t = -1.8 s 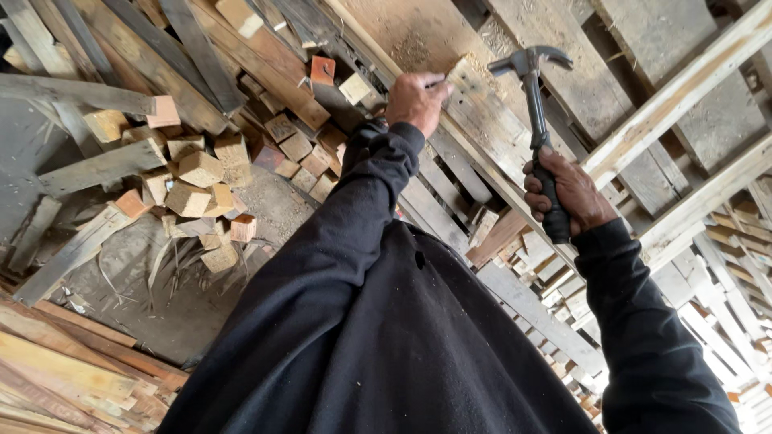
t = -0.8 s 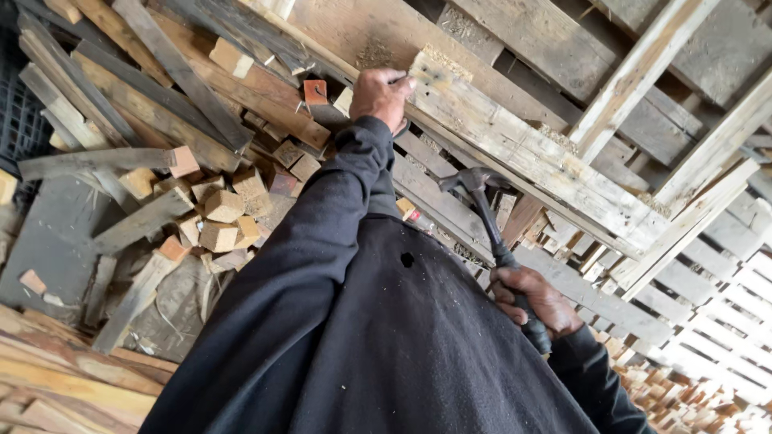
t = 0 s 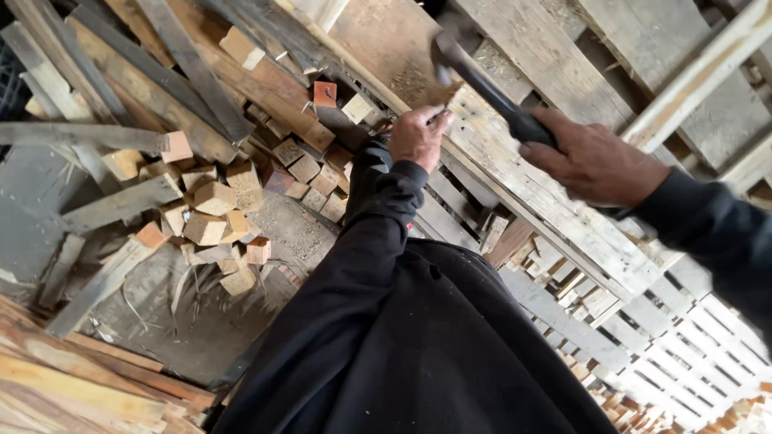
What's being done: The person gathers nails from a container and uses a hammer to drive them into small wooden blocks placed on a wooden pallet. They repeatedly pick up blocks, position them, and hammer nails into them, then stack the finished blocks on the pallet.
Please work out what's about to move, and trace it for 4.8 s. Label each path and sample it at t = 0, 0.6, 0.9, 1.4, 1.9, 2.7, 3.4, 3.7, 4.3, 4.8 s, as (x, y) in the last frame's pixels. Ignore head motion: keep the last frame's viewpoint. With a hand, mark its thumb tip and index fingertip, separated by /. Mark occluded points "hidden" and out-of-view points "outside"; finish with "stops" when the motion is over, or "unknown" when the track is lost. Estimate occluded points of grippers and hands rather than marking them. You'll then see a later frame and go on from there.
claw hammer: (501, 102) (554, 196) (548, 191) (535, 200) (489, 201) (484, 205) (520, 221) (499, 203) (562, 192) (659, 174)
handful of nails: (435, 117) (425, 118) (426, 120) (426, 114) (412, 100) (438, 144) (455, 123) (453, 123) hidden hidden
left hand: (450, 114)/(442, 111) (444, 117)/(432, 110) (444, 118)/(431, 113) (446, 117)/(432, 112) (428, 99)/(425, 101) (440, 118)/(449, 128) (473, 127)/(472, 122) (474, 127)/(472, 125) (437, 77)/(426, 64) (422, 57)/(428, 58)
right hand: (518, 149)/(520, 123) (554, 217)/(534, 216) (561, 205)/(532, 204) (525, 236)/(523, 228) (475, 245)/(491, 226) (465, 242)/(472, 242) (502, 253)/(496, 248) (490, 239)/(484, 245) (547, 232)/(534, 236) (627, 231)/(590, 231)

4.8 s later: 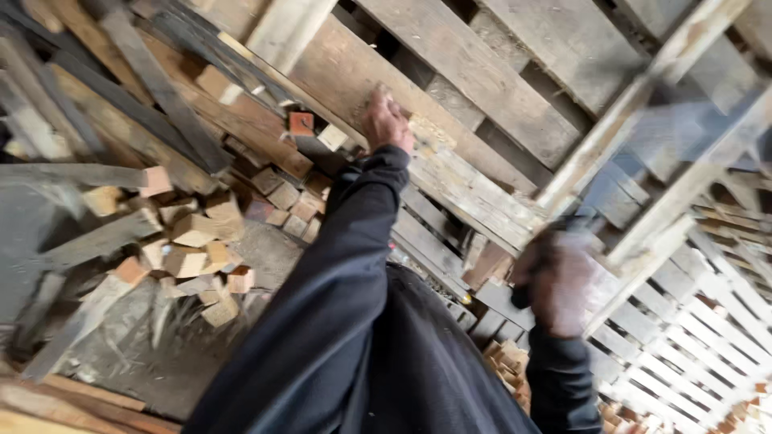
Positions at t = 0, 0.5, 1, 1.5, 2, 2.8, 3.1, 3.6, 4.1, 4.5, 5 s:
claw hammer: (597, 193) (498, 199) (474, 211) (470, 224) (513, 215) (451, 206) (725, 285) (484, 197) (411, 91) outside outside
handful of nails: hidden hidden (382, 101) hidden hidden hidden hidden hidden outside hidden hidden
left hand: (380, 90)/(387, 90) (394, 87)/(392, 92) (396, 81)/(395, 90) (407, 140)/(409, 131) (406, 154)/(383, 113) (436, 181)/(385, 140) (432, 180)/(377, 136) (410, 174)/(382, 143) outside outside (419, 95)/(380, 48)
right hand: (573, 248)/(542, 248) (485, 243)/(480, 252) (465, 252)/(461, 253) (463, 254)/(460, 261) (496, 252)/(486, 242) (465, 231)/(461, 239) (720, 291)/(641, 257) (473, 241)/(468, 242) (420, 153)/(426, 170) outside (499, 154)/(499, 148)

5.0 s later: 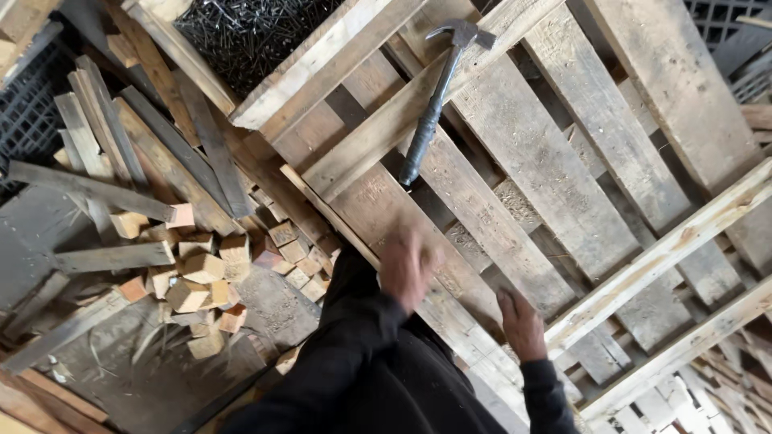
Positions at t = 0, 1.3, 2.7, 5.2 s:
plank with three blocks attached: (495, 368) (418, 245) outside (203, 423)
left hand: (441, 246)/(416, 205) (441, 249)/(454, 222) outside (236, 427)/(237, 431)
right hand: (501, 295)/(502, 286) (476, 262)/(485, 254) outside unknown

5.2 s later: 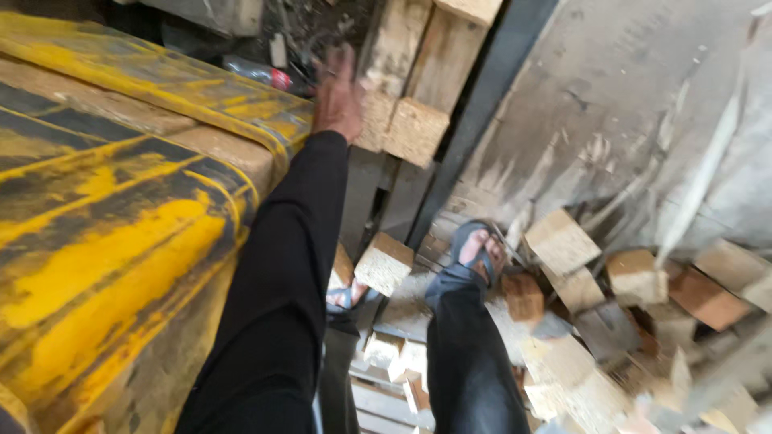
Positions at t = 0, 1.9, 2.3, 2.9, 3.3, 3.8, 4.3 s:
tan chipboard block: hidden (588, 418) (588, 418) (588, 418) (588, 418) (579, 395) outside
tan chipboard block: hidden outside outside outside outside (561, 433) outside

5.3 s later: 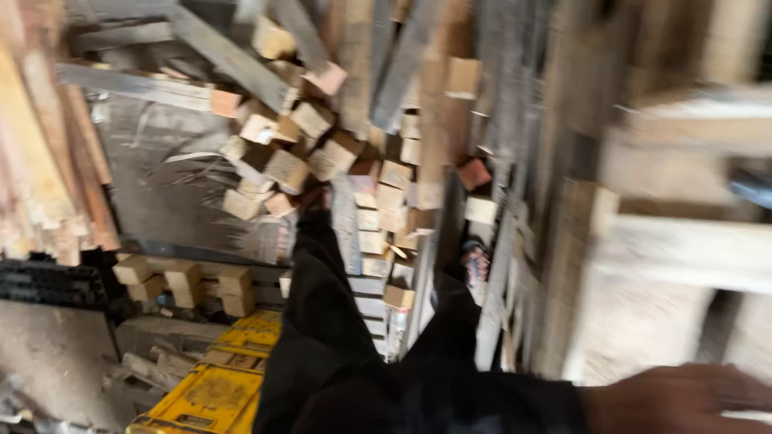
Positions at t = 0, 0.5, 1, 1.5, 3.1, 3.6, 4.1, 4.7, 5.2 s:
tan chipboard block: (286, 170) (286, 170) (282, 174) (389, 239) (399, 254) (364, 245) (397, 231) outside outside
pale chipboard block: (312, 118) (312, 118) (312, 118) (312, 118) (312, 118) (308, 126) (357, 192) (711, 401) outside
left hand: outside (277, 216)/(235, 196) (273, 186)/(243, 152) (351, 145)/(318, 155) (404, 205)/(408, 188) (334, 147)/(304, 108) (343, 199)/(350, 183) outside/(650, 329) outside
right hand: (670, 397)/(697, 390) (313, 228)/(335, 222) (264, 185)/(271, 149) (386, 235)/(395, 234) (409, 261)/(408, 257) (367, 251)/(383, 245) (411, 246)/(410, 230) outside outside

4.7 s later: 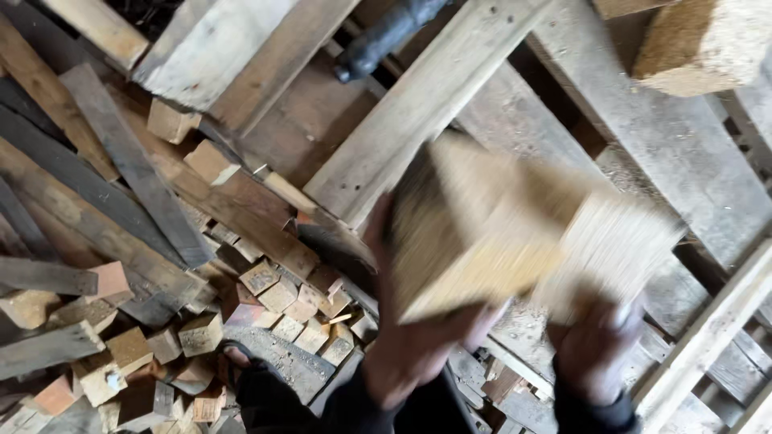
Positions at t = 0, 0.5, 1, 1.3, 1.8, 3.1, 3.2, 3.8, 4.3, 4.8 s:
tan chipboard block: (603, 247) (653, 130) (653, 130) (653, 130) (653, 130) (653, 130) (653, 130) (653, 130) (653, 130) hidden
pale chipboard block: (464, 229) (638, 1) (638, 1) (638, 1) (638, 1) (638, 1) (638, 1) (638, 1) (638, 1) hidden
rough chipboard block: (99, 410) (99, 410) (99, 410) (99, 410) (99, 410) (146, 404) (174, 402) (534, 203) (755, 24) hidden
large rough chipboard block: (90, 373) (90, 373) (90, 373) (90, 373) (90, 373) (198, 356) (228, 360) (643, 235) (763, 120) hidden
left hand: (497, 317)/(395, 218) (562, 194)/(516, 134) (272, 371)/(257, 369) (202, 394)/(186, 405) (93, 420)/(76, 424) outside/(120, 388) (132, 433)/(156, 388) (552, 236)/(507, 156) (770, 126)/outside (453, 343)/(438, 317)
right hand: (627, 293)/(608, 245) (594, 216)/(650, 175) (288, 388)/(293, 373) (227, 365)/(239, 353) (67, 415)/(73, 381) (161, 350)/(171, 343) (199, 341)/(200, 332) outside/(676, 208) outside (368, 353)/(359, 314)

